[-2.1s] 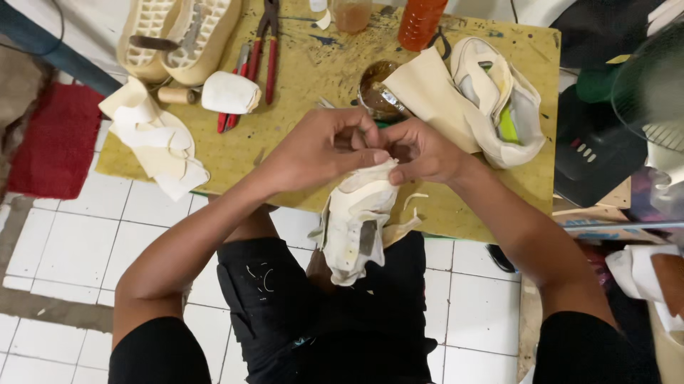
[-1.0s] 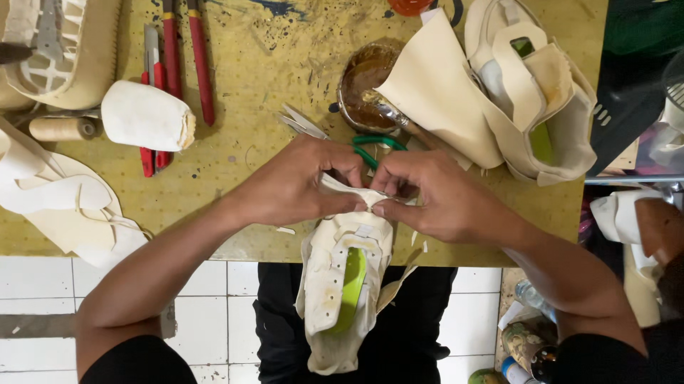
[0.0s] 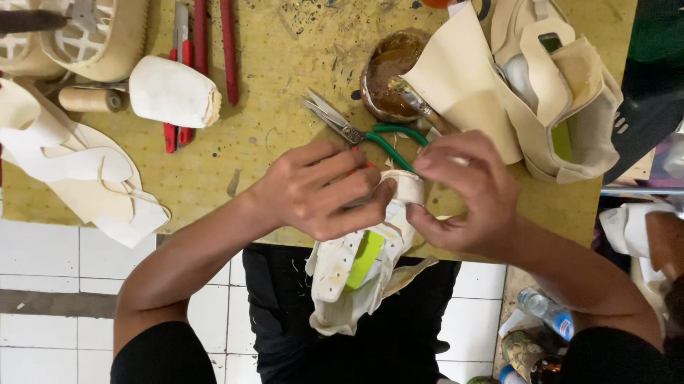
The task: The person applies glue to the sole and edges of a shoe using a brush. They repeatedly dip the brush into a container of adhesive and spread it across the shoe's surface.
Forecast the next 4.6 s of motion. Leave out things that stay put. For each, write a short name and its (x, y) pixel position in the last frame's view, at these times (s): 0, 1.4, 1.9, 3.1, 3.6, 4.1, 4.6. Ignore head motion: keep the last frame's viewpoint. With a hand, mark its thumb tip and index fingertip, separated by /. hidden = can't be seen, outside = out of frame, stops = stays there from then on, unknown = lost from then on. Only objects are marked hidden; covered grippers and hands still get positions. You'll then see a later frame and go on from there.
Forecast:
cream shoe with green insole: (361, 254) (381, 271) (367, 275) (325, 272) (288, 290) (279, 306) (283, 302)
left hand: (394, 192)/(382, 201) (304, 351)/(352, 287) (337, 267)/(396, 263) (360, 269)/(369, 249) (340, 308)/(342, 291) (339, 307)/(336, 292) (342, 307)/(337, 293)
right hand: (406, 197)/(420, 174) (464, 281)/(410, 204) (485, 291)/(405, 237) (402, 306)/(369, 275) (399, 292)/(361, 260) (389, 292)/(374, 273) (388, 289)/(379, 269)

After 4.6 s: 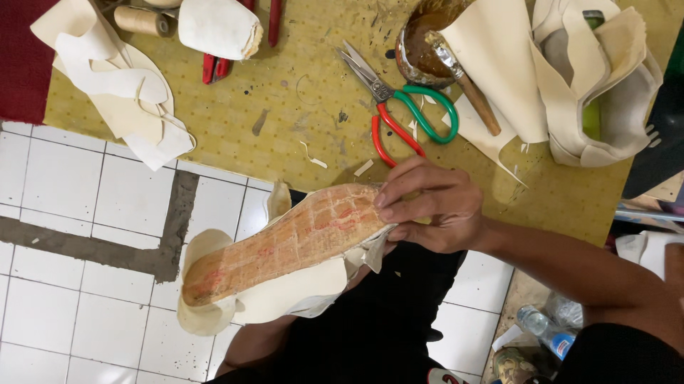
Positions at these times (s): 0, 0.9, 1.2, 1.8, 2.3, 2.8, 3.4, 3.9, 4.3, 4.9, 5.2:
cream shoe with green insole: (283, 258) (293, 258) (297, 256) (295, 258) (286, 258) (285, 259) (278, 269) (273, 261) (269, 261) (274, 255) (303, 232)
left hand: (339, 282)/(336, 269) (343, 281)/(333, 274) (343, 281)/(332, 275) (382, 245)/(367, 244) (346, 215)/(352, 212) (361, 236)/(366, 235) (333, 229)/(362, 212) (300, 222)/(354, 210) (301, 246)/(333, 233) (351, 220)/(366, 199) (358, 226)/(358, 200)
right hand: (390, 244)/(384, 224) (388, 252)/(382, 240) (388, 249)/(386, 241) (387, 250)/(385, 240) (384, 241)/(370, 227) (385, 228)/(382, 221) (372, 231)/(376, 225) (382, 250)/(364, 232) (373, 255)/(379, 244) (383, 197)/(390, 217) (394, 207)/(392, 184)

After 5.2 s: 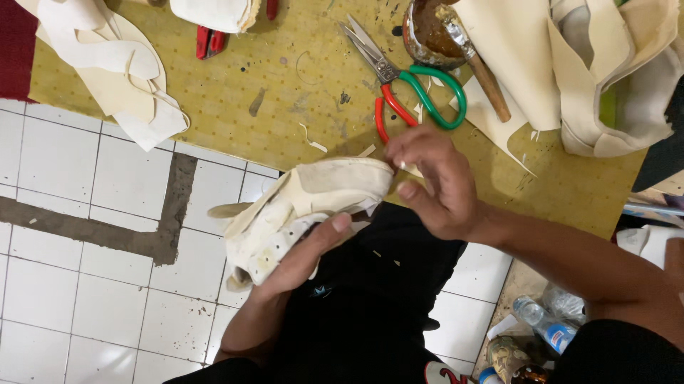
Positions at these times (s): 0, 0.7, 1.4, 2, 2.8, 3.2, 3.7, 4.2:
cream shoe with green insole: (305, 213) (332, 205) (328, 209) (316, 211) (299, 211) (306, 206) (327, 212) (340, 208)
left hand: (362, 207)/(361, 182) (340, 214)/(360, 212) (353, 209)/(367, 200) (366, 213)/(370, 200) (378, 197)/(359, 210) (362, 206)/(362, 203) (363, 237)/(377, 208) (302, 231)/(365, 184)
right hand: (400, 188)/(398, 165) (386, 212)/(379, 197) (394, 209)/(388, 198) (382, 208)/(386, 189) (370, 200)/(382, 189) (377, 194)/(384, 182) (399, 214)/(396, 190) (402, 204)/(390, 188)

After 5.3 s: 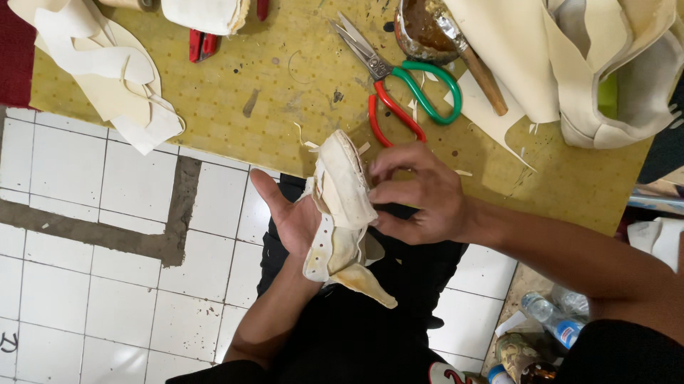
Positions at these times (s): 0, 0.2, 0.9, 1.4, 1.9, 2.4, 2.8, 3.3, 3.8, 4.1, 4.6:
cream shoe with green insole: (342, 213) (343, 213) (269, 128) (261, 95) (248, 108) (149, 154) (138, 161) (270, 119) (295, 98) (300, 105) (300, 105)
scissors with red and green handles: (387, 75) (387, 75) (387, 75) (381, 70) (318, 10) outside stops
wooden-handled glue brush: (470, 58) (470, 58) (470, 58) (470, 58) (470, 58) (470, 58) (470, 58) (470, 58) (470, 58) (468, 41) (552, 96)
cream leather sheet: (507, 51) (507, 51) (507, 51) (507, 51) (507, 51) (507, 51) (507, 51) (507, 51) (507, 51) (507, 51) (532, 35)
left hand: (257, 181)/(349, 150) (263, 190)/(348, 156) (301, 81)/(327, 94) (249, 104)/(241, 68) (178, 137)/(198, 88) outside/(76, 133) outside/(65, 151) (174, 142)/(219, 94) (267, 103)/(251, 43) (357, 155)/(333, 61) (446, 112)/(512, 4)
right hand: (365, 222)/(369, 204) (377, 216)/(370, 212) (428, 78)/(406, 57) (395, 119)/(396, 100) (328, 75)/(335, 56) (304, 209)/(311, 152) (258, 276)/(245, 238) (359, 232)/(342, 203) (404, 171)/(406, 148) (461, 93)/(483, 47) (540, 148)/(519, 137)

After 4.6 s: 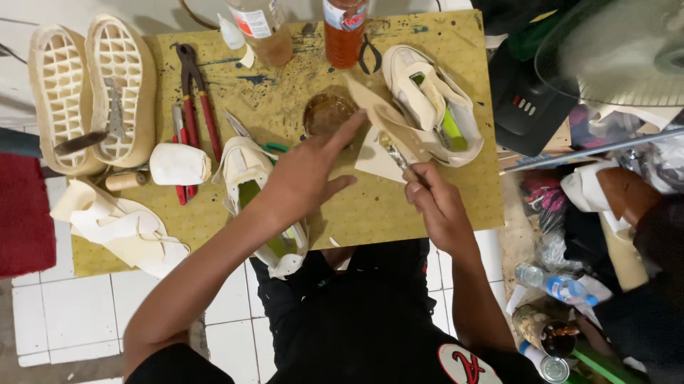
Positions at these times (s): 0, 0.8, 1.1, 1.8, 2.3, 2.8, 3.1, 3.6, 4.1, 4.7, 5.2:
cream shoe with green insole: (262, 205) (262, 205) (262, 205) (262, 205) (262, 205) (267, 201) (434, 156) (376, 215) (299, 192) (292, 191) (292, 191)
cream shoe with green insole: (433, 105) (501, 88) (658, 114) (540, 73) (446, 85) stops
scissors with red and green handles: (256, 142) (256, 142) (256, 142) (256, 142) (256, 142) (256, 142) (256, 142) (256, 142) (256, 142) (256, 142) (230, 157)
wooden-handled glue brush: (404, 163) (569, 176) outside (571, 163) (476, 163) (501, 202) (520, 232) (456, 265) (333, 253) (332, 148) (357, 159)
cream leather sheet: (387, 126) (411, 128) (512, 37) (446, 87) (398, 103) stops
round glue container: (329, 114) (329, 114) (329, 114) (329, 114) (329, 114) (329, 114) (329, 114) (329, 114) (329, 114) (330, 113) (354, 134)
left hand: (355, 187)/(363, 124) (376, 103)/(408, 99) (430, 22)/outside (397, 117)/(443, 96) (305, 302)/(300, 309) (325, 284)/(301, 251) (316, 304)/(321, 285) (322, 304)/(327, 288) (322, 286)/(324, 281) (279, 210)/(268, 186) (253, 193)/(236, 172)
right hand: (417, 188)/(405, 184) (500, 175)/(533, 149) (583, 199)/(629, 248) (510, 154)/(564, 133) (467, 171)/(467, 164) (305, 267)/(303, 243) (459, 237)/(477, 188) (425, 291)/(433, 267) (346, 259)/(337, 239) (350, 161)/(349, 129) (365, 170)/(373, 169)

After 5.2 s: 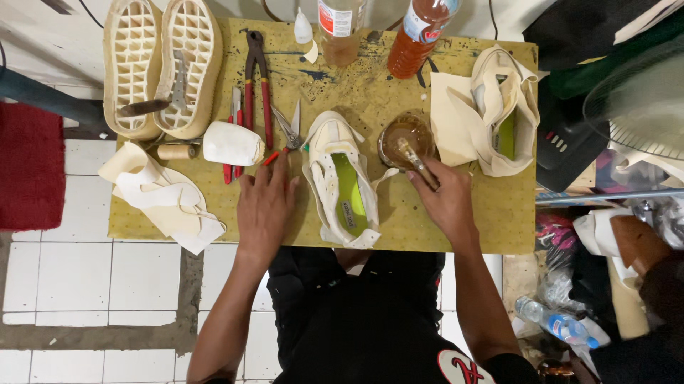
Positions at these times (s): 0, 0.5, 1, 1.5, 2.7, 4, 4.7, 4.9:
scissors with red and green handles: (291, 145) (326, 144) stops
wooden-handled glue brush: (419, 165) (490, 96) (489, 168) (488, 251) (520, 231) (506, 230) stops
plastic bottle of orange liquid: (419, 34) (419, 34) (431, 138) (444, 246) (359, 162) (319, 134) stops
red bottle cap: hidden hidden hidden (494, 231) (488, 210) (477, 213) stops
left hand: (299, 184)/(284, 161) (301, 209)/(304, 209) (329, 220)/(321, 205) (473, 268)/(469, 219) (374, 206)/(390, 161) (362, 169)/(383, 132) stops
right hand: (411, 178)/(419, 178) (460, 99)/(477, 94) unknown

